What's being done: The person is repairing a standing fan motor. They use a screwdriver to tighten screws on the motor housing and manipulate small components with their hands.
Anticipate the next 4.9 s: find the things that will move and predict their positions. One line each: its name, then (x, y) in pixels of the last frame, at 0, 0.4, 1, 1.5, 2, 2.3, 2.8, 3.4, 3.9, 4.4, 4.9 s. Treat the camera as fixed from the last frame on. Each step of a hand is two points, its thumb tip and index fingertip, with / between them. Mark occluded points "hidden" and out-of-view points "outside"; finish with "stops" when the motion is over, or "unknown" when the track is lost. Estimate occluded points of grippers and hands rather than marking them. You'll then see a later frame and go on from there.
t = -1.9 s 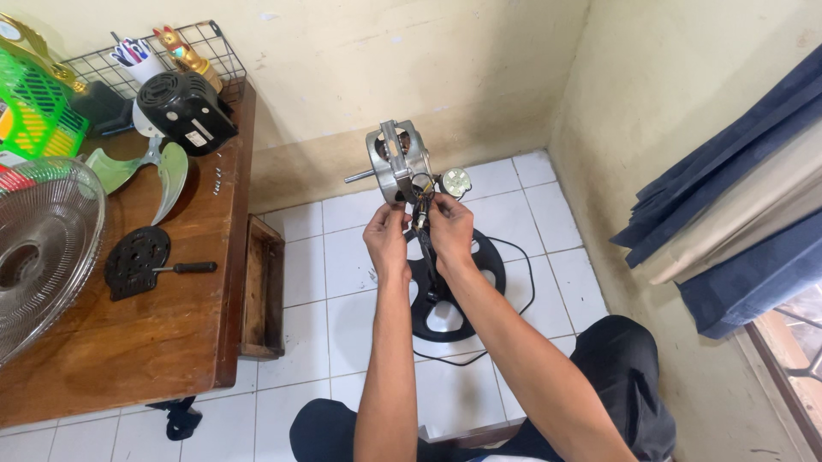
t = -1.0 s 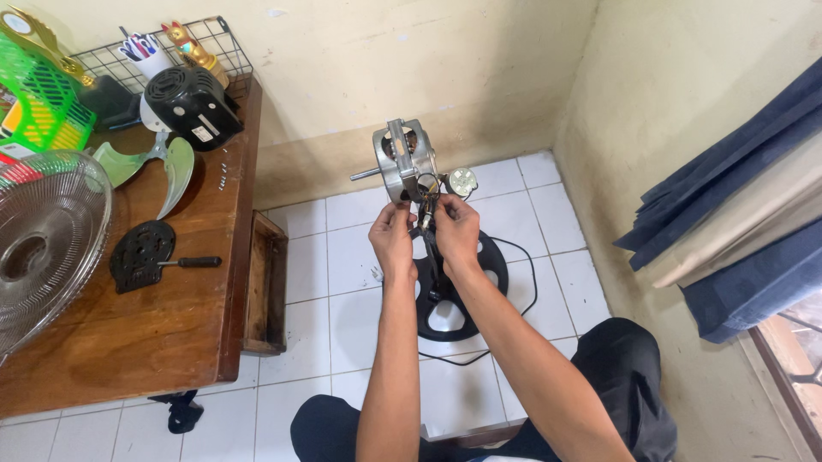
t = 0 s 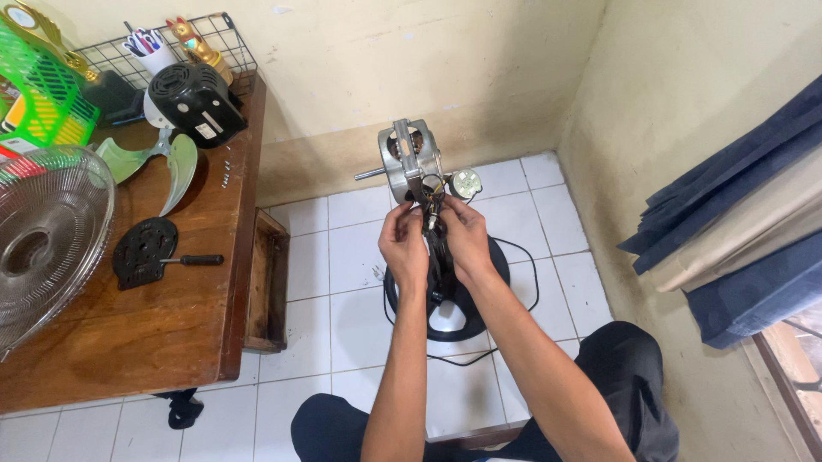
silver metal fan motor: (410, 159) (409, 160) (409, 160) (409, 159) (416, 160) (416, 160) (413, 159) (427, 155) (429, 155) (427, 156) (422, 158)
left hand: (416, 212)/(415, 203) (417, 214)/(415, 204) (417, 216)/(414, 205) (418, 217)/(415, 204) (425, 219)/(421, 205) (427, 219)/(421, 204) (364, 199)/(360, 190) (417, 128)/(419, 102) (436, 155)/(404, 110) (441, 170)/(396, 118) (307, 211)/(273, 179)
right hand: (441, 212)/(432, 201) (441, 211)/(434, 201) (441, 210)/(432, 201) (442, 209)/(434, 202) (451, 212)/(441, 202) (452, 213)/(443, 203) (464, 192)/(470, 175) (420, 194)/(425, 127) (451, 182)/(425, 110) (459, 178)/(425, 103) (393, 181)/(387, 130)

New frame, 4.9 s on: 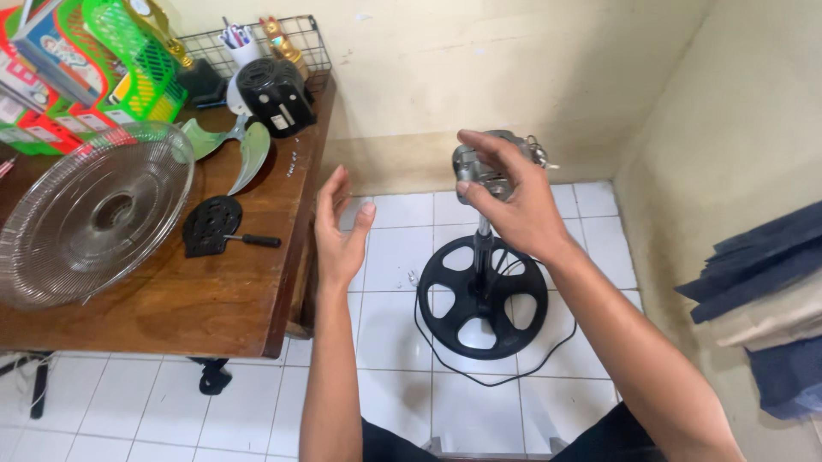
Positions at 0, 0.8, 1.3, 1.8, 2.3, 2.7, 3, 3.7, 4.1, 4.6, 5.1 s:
silver metal fan motor: (489, 167) (493, 167) (493, 167) (493, 167) (493, 167) (493, 167) (502, 166) (467, 178) (462, 179) (454, 171) (461, 172)
black-handled screwdriver: (254, 240) (254, 240) (259, 233) (269, 234) (396, 253) (498, 262) (530, 261) (524, 243) (516, 238) (525, 236) (540, 236)
left hand: (371, 205)/(342, 170) (278, 243)/(263, 237) (271, 244)/(258, 238) (270, 247)/(249, 243) (258, 254)/(239, 250) (396, 237)/(381, 219) (548, 165)/(531, 129) (512, 176)/(517, 161) (504, 176)/(510, 164) (488, 104)/(484, 109) (424, 172)/(461, 158)
right hand: (463, 186)/(464, 136) (293, 246)/(286, 230) (270, 244)/(266, 216) (279, 240)/(288, 231) (406, 265)/(407, 262) (512, 285)/(509, 277) (541, 286)/(535, 265) (524, 263)/(522, 244) (513, 255)/(516, 234) (521, 253)/(526, 226) (538, 259)/(541, 234)

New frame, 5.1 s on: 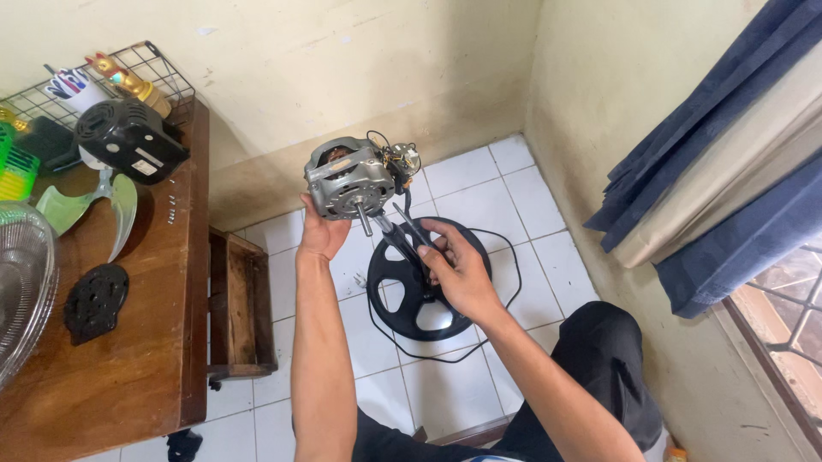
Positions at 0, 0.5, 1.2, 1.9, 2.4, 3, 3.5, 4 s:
silver metal fan motor: (349, 178) (344, 193) (325, 190) (329, 188) (338, 192) (355, 196) stops
black-handled screwdriver: (417, 230) (407, 237) (384, 244) (387, 243) (407, 226) stops
right hand: (422, 252)/(423, 225) (417, 258)/(415, 229) (391, 268)/(390, 243) (390, 263)/(394, 238) (420, 230)/(410, 214) (417, 233)/(420, 220) (412, 236)/(420, 218) (417, 226)/(409, 238)

